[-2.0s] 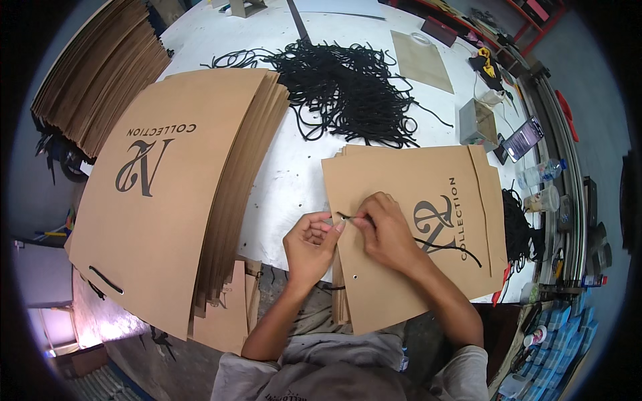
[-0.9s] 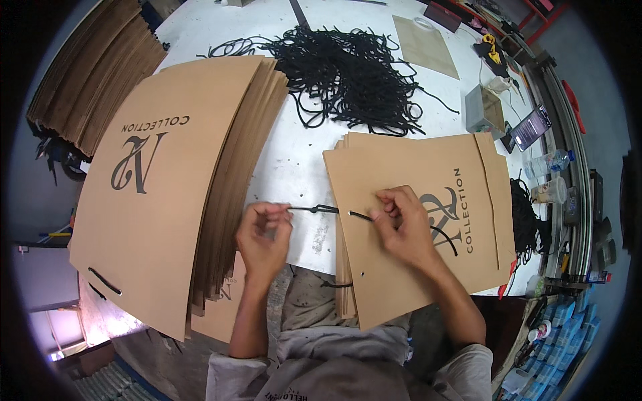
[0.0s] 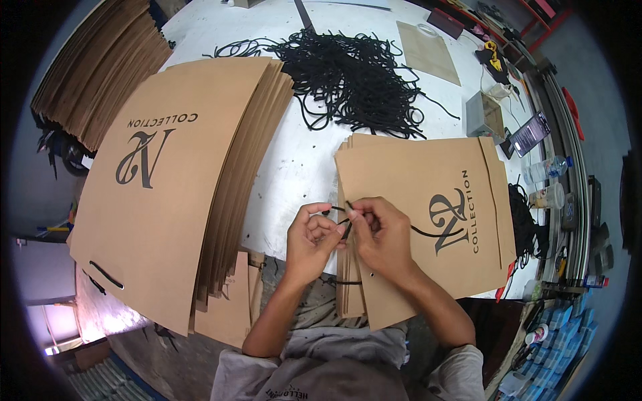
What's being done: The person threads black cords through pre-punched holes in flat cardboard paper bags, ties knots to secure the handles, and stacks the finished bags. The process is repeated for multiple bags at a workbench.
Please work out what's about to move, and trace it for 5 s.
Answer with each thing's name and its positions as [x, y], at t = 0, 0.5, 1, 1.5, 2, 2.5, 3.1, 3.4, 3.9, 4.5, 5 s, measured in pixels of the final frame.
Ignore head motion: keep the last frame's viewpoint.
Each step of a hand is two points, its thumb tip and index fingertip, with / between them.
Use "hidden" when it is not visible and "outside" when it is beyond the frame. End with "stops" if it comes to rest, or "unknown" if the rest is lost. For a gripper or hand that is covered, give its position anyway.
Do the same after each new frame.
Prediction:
brown paper bag with logo: [425, 223] [424, 226] [425, 224] [419, 226] [427, 222] [427, 210] [428, 211] [437, 210] stops
black cord: [396, 223] [401, 219] [396, 210] [390, 207] [392, 200] [404, 193] [395, 192] [375, 207] stops
left hand: [338, 228]/[333, 211] [337, 217]/[335, 207] [327, 220]/[332, 216] [320, 225]/[323, 227] [328, 244]/[320, 229] [346, 234]/[353, 213] [344, 248]/[347, 220] [312, 254]/[309, 239] [357, 253]/[351, 235] [363, 248]/[367, 239] [331, 260]/[333, 259]
right hand: [356, 220]/[354, 212] [352, 224]/[350, 220] [353, 225]/[346, 219] [336, 232]/[335, 225] [449, 232]/[455, 223] [382, 243]/[383, 236] [376, 248]/[382, 238] [375, 253]/[382, 238] [367, 246]/[370, 238] [374, 243]/[367, 238] [357, 252]/[358, 245]

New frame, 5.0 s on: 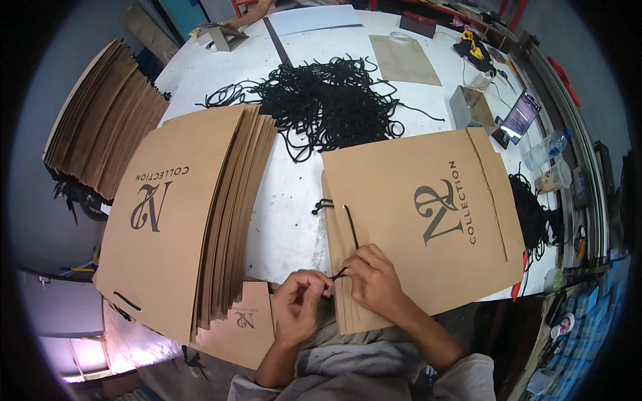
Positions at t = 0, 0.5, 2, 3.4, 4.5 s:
brown paper bag with logo: [423, 221] [426, 221] [159, 211] [167, 214] [167, 214]
brown paper bag with logo: hidden hidden [424, 227] [419, 232] [429, 243]
black cord: [353, 229] [357, 233] [120, 297] [125, 300] [125, 300]
black cord: hidden hidden hidden [440, 244] [423, 259]
left hand: [318, 282]/[320, 281] [315, 266]/[310, 258] [121, 316]/[112, 299] [349, 242]/[334, 221] [350, 247]/[350, 224]
right hand: [348, 272]/[348, 266] [395, 262]/[403, 237] [535, 242]/[534, 237] [414, 247]/[425, 228] [369, 239]/[370, 234]

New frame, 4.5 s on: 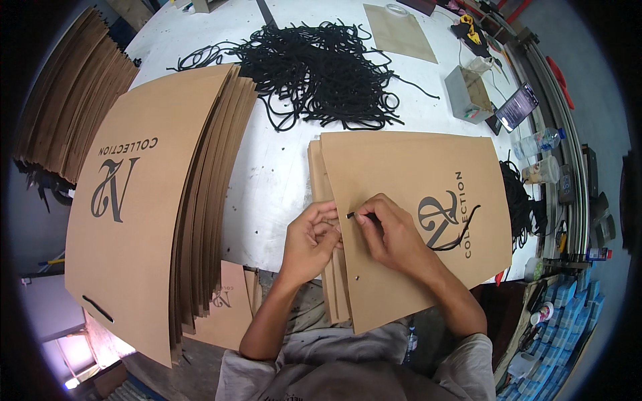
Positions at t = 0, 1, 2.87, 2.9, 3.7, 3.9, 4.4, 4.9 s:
black cord: [421, 244] [387, 243] [370, 181] [369, 180] [379, 184] [375, 195] [368, 192] [361, 210]
left hand: [340, 227]/[339, 202] [313, 244]/[309, 226] [312, 237]/[316, 231] [307, 238]/[311, 231] [329, 234]/[335, 222] [332, 251]/[335, 223] [339, 258]/[337, 224] [319, 268]/[315, 250]
right hand: [363, 220]/[364, 214] [331, 244]/[329, 239] [327, 224]/[332, 215] [327, 222]/[333, 213] [368, 250]/[370, 244] [363, 257]/[367, 251] [353, 255]/[359, 249] [340, 270]/[344, 255]

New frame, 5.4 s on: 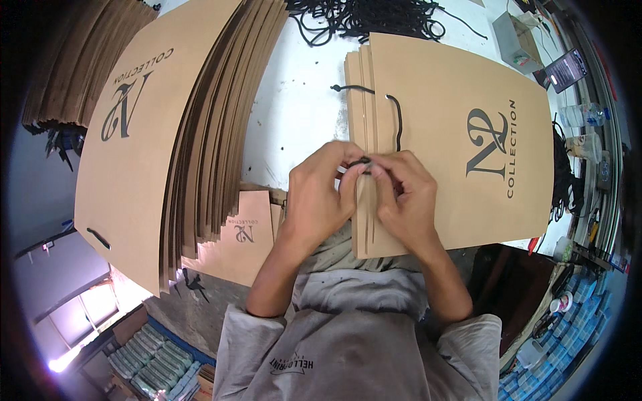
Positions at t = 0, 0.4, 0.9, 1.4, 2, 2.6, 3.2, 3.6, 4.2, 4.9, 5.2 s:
brown paper bag with logo: [461, 145] [460, 146] [468, 149] [453, 140] [461, 156] [447, 152] [449, 152] [446, 154] [446, 154] [450, 163] [451, 164]
black cord: [399, 122] [390, 124] [385, 128] [381, 127] [350, 127] [315, 128] [315, 128] [321, 125] [316, 125] [310, 124] [310, 124]
black cord: hidden hidden hidden hidden hidden hidden hidden [518, 155] [486, 150] [464, 144] [459, 142]
left hand: [358, 165]/[357, 155] [373, 175]/[380, 162] [329, 214]/[332, 208] [299, 192]/[270, 166] [284, 171]/[318, 143] [292, 199]/[292, 189] [290, 184]/[276, 167] [342, 143]/[332, 132] [348, 140]/[335, 123] [366, 143]/[355, 114] [361, 138]/[356, 113]
right hand: [379, 170]/[375, 158] [389, 166]/[379, 166] [363, 188]/[360, 169] [470, 70]/[487, 53] [485, 273]/[485, 251] [441, 210]/[467, 173] [553, 174]/[557, 173] [525, 156]/[531, 139] [427, 169]/[427, 158] [399, 128]/[399, 123] [386, 129]/[387, 123]

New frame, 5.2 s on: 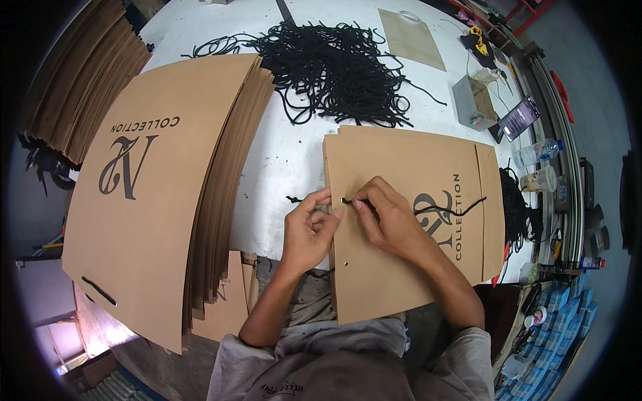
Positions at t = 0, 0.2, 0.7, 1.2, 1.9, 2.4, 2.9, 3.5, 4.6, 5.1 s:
brown paper bag with logo: [413, 225] [415, 223] [418, 222] [412, 219] [418, 221] [422, 220] [418, 217] [419, 219] [420, 204] [421, 209]
black cord: [419, 212] [421, 210] [420, 213] [416, 214] [402, 213] [394, 226] [391, 225] [394, 224] [372, 208] [391, 191]
left hand: [337, 211]/[333, 189] [330, 204]/[335, 188] [332, 207]/[333, 195] [327, 211]/[331, 190] [301, 218]/[310, 199] [331, 214]/[320, 187] [317, 204]/[311, 203] [313, 208]/[317, 209] [339, 221]/[329, 216] [340, 231]/[340, 216]
right hand: [359, 205]/[360, 200] [361, 204]/[363, 199] [352, 208]/[354, 202] [346, 204]/[348, 202] [329, 222]/[325, 213] [331, 223]/[330, 214] [331, 208]/[328, 203] [331, 215]/[328, 210] [417, 224]/[411, 215] [385, 241]/[387, 236]

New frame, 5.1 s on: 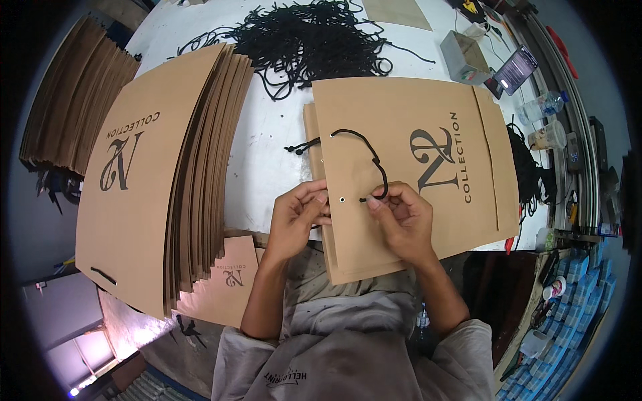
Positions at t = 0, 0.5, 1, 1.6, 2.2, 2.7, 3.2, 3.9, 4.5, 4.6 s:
brown paper bag with logo: [416, 170] [412, 167] [412, 165] [414, 164] [413, 169] [413, 170] [415, 171] [402, 193] [113, 119] [130, 170]
black cord: [372, 150] [370, 151] [347, 167] [346, 170] [345, 165] [341, 167] [340, 169] [278, 232] [66, 249] [87, 264]
left hand: [326, 197]/[328, 183] [337, 209]/[337, 185] [300, 232]/[295, 228] [339, 224]/[335, 196] [325, 210]/[326, 204] [319, 210]/[321, 205] [280, 219]/[280, 214] [247, 221]/[254, 222] [77, 273]/[63, 257] [93, 287]/[83, 267]
right hand: [372, 203]/[374, 198] [352, 204]/[357, 198] [325, 226]/[320, 208] [331, 233]/[328, 223] [343, 206]/[339, 205] [336, 207]/[330, 205] [353, 220]/[350, 197] [467, 219]/[488, 198] [519, 178]/[525, 175] [518, 177]/[522, 173]

